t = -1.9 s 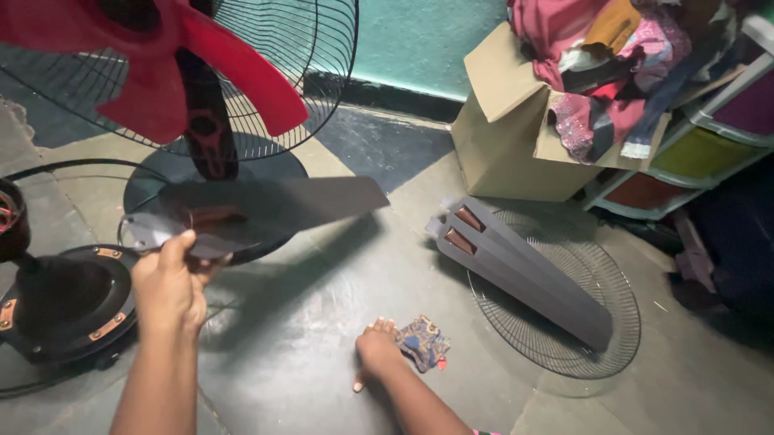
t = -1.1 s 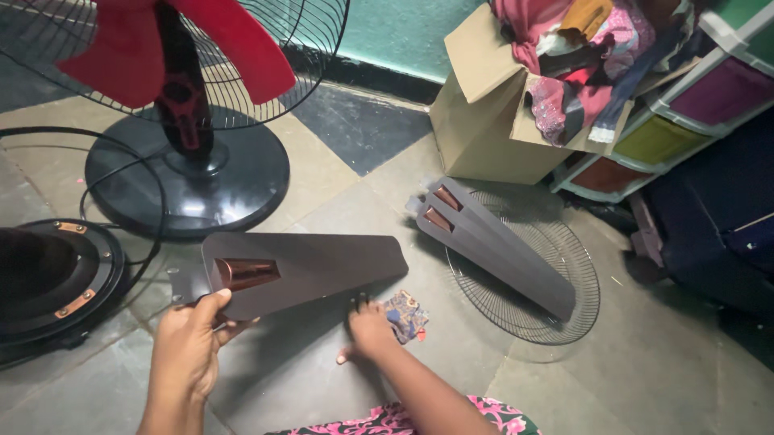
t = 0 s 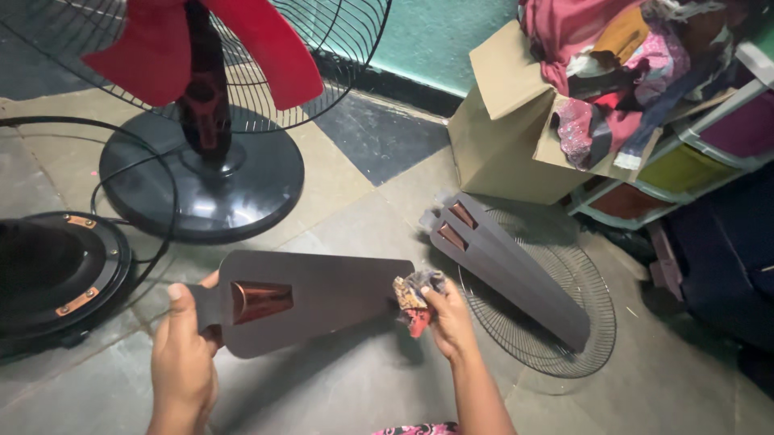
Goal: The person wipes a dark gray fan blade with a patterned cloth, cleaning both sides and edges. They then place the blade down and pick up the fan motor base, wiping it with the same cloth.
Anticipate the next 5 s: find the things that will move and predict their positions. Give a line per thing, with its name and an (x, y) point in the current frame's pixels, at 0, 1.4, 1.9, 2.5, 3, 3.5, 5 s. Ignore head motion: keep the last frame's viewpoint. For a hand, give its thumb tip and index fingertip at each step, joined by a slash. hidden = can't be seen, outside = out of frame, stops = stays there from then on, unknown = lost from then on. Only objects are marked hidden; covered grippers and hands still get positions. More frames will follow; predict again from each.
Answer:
dark gray fan blade: (311, 297) (291, 298) (288, 297) (287, 300) (289, 302) (301, 304) (278, 308)
patterned cloth: (417, 298) (375, 271) (330, 283) (317, 297) (317, 275) (212, 282) (151, 283)
left hand: (171, 290)/(225, 272) (176, 285)/(209, 282) (166, 282)/(209, 281) (160, 284)/(213, 278) (147, 294)/(221, 273) (155, 293)/(209, 278) (111, 298)/(195, 249)
right hand: (424, 287)/(423, 274) (366, 290)/(370, 269) (333, 309)/(327, 286) (312, 333)/(312, 302) (304, 300)/(310, 270) (229, 311)/(220, 290) (173, 307)/(168, 282)

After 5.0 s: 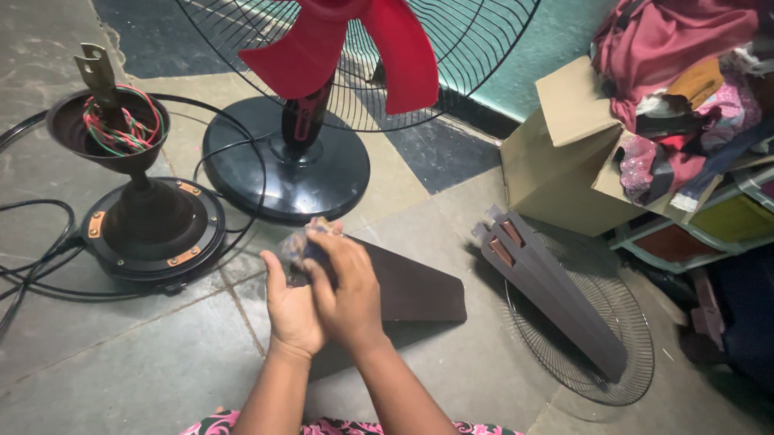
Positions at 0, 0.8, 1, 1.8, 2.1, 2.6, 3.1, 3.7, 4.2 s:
patterned cloth: (307, 243) (316, 258) (327, 273) (357, 285) (328, 260) (330, 262) (406, 282) (360, 244) (413, 277)
left hand: (260, 252)/(320, 223) (260, 248)/(318, 214) (267, 249)/(320, 217) (269, 242)/(315, 217) (268, 243)/(316, 212) (264, 245)/(305, 212) (285, 244)/(309, 217) (316, 253)/(335, 220) (329, 257)/(324, 241)
right hand: (310, 268)/(311, 245) (312, 290)/(310, 271) (323, 312)/(320, 291) (351, 312)/(353, 299) (319, 282)/(325, 267) (315, 290)/(320, 273) (400, 291)/(403, 281) (358, 267)/(359, 252) (406, 288)/(411, 276)

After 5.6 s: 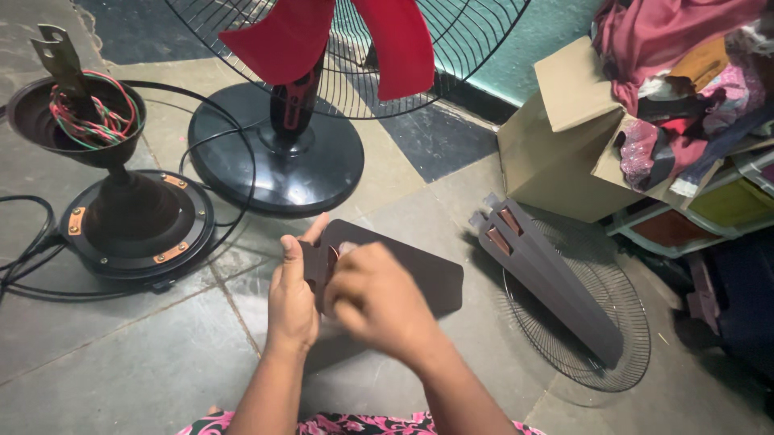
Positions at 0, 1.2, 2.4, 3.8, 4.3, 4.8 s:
dark gray fan blade: (387, 263) (373, 275) (390, 280) (391, 274) stops
patterned cloth: (346, 251) (405, 265) (419, 278) (432, 278) (454, 268) (403, 263)
left hand: (282, 236)/(326, 216) (281, 237)/(302, 224) (280, 247)/(304, 233) (285, 239)/(307, 227) (296, 240)/(320, 230) (301, 240)/(331, 229)
right hand: (342, 299)/(337, 293) (404, 276)/(409, 252) (405, 388)/(428, 324) (456, 280)/(455, 271) (444, 279)/(454, 256) (400, 294)/(396, 266)

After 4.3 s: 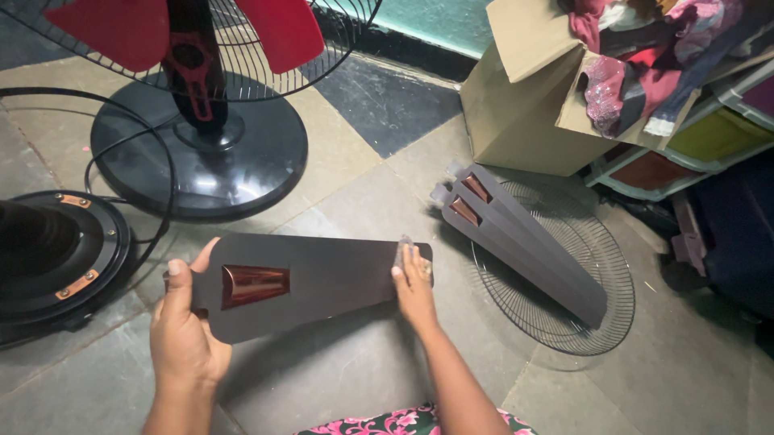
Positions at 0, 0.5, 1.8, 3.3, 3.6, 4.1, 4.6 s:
dark gray fan blade: (310, 282) (305, 279) (301, 278) (292, 284) stops
patterned cloth: (408, 255) (338, 262) (308, 287) (400, 269) (401, 270) (402, 266) (305, 276)
left hand: (170, 265)/(215, 245) (178, 264)/(228, 242) (164, 272)/(195, 267) (164, 272)/(197, 262) stops
right hand: (396, 269)/(406, 243) (331, 299)/(322, 270) (299, 324)/(290, 288) (391, 309)/(397, 279) (400, 305)/(396, 278) (394, 294)/(394, 275) (295, 310)/(295, 278)

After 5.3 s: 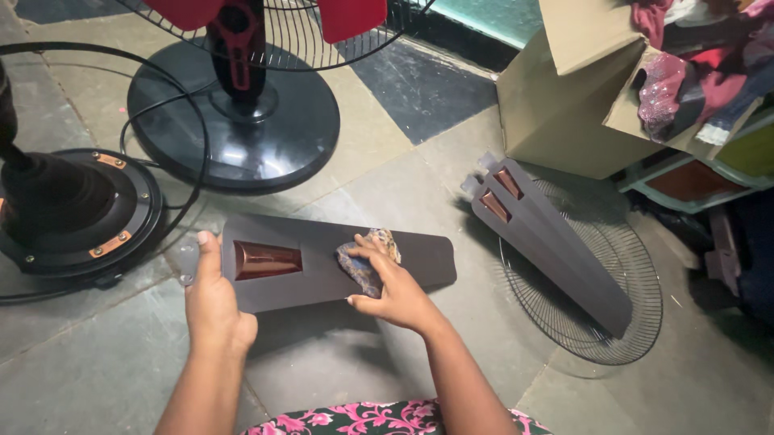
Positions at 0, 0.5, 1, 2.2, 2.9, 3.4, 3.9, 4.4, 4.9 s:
patterned cloth: (368, 259) (365, 259) (365, 257) (365, 257) (356, 262) (356, 263) stops
right hand: (352, 303)/(350, 252) (353, 303)/(349, 251) (354, 301)/(348, 252) (350, 299)/(349, 252) (352, 296)/(347, 271) stops

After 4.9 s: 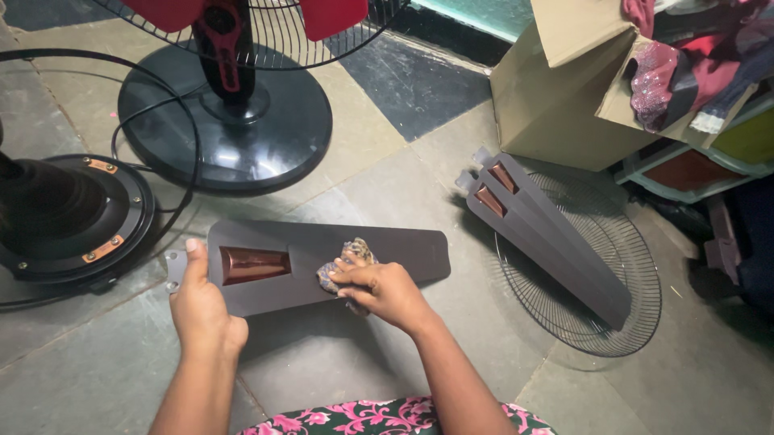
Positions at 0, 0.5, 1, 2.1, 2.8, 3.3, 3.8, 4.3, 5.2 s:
dark gray fan blade: (312, 263) (313, 260) (313, 260) (314, 260) (316, 260) (320, 257) (320, 258) (328, 265) (330, 265)
patterned cloth: (346, 268) (346, 264) (348, 264) (353, 274) (366, 244) (372, 244) (392, 245) (252, 228) (275, 235)
left hand: (189, 242)/(214, 243) (189, 239)/(213, 239) (190, 241)/(215, 238) (190, 239)/(216, 236) (191, 239)/(218, 236) (203, 235)/(222, 233) (145, 250)/(237, 221) (166, 247)/(221, 227) (167, 246)/(237, 222)
right hand: (345, 294)/(336, 274) (346, 292)/(338, 268) (345, 298)/(339, 269) (360, 297)/(346, 271) (364, 269)/(354, 249) (350, 262)/(360, 232) (379, 254)/(386, 228) (235, 266)/(234, 241) (265, 260)/(258, 242)

